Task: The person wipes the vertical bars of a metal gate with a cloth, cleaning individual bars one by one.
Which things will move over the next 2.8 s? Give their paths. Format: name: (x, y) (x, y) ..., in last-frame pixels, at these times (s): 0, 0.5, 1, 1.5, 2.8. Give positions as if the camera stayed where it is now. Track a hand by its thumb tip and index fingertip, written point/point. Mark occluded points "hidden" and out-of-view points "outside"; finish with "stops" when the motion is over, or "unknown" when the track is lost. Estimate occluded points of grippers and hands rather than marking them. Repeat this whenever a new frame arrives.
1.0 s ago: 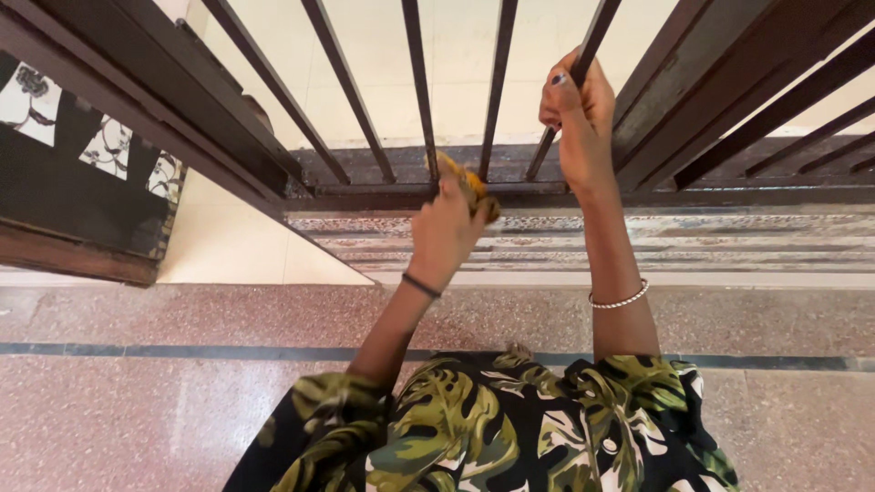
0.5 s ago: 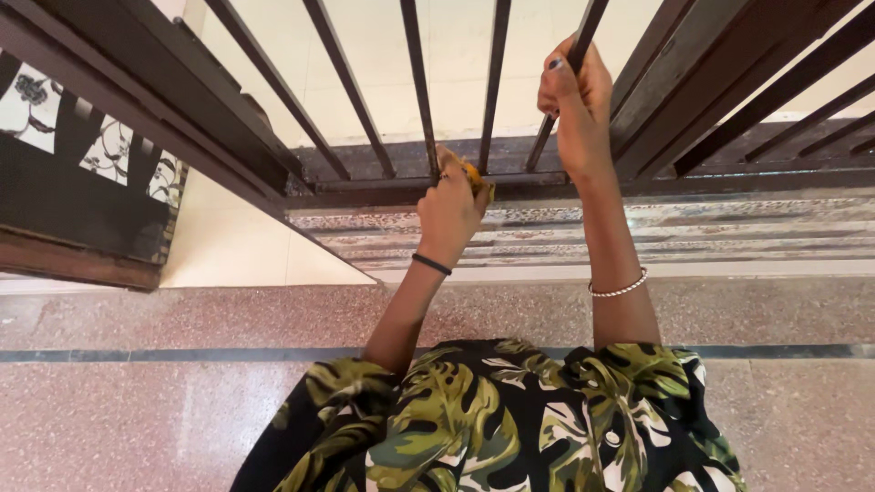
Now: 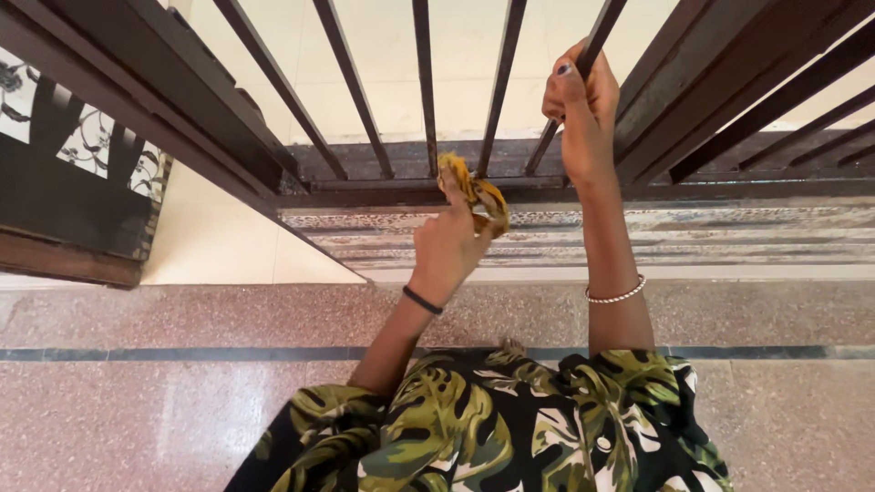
yellow cloth: (473, 193) (466, 176) (470, 182) (462, 180) (468, 188)
left hand: (494, 216)/(438, 164) (484, 199)/(437, 145) (485, 201)/(456, 149) (483, 200)/(451, 152) (473, 202)/(450, 154)

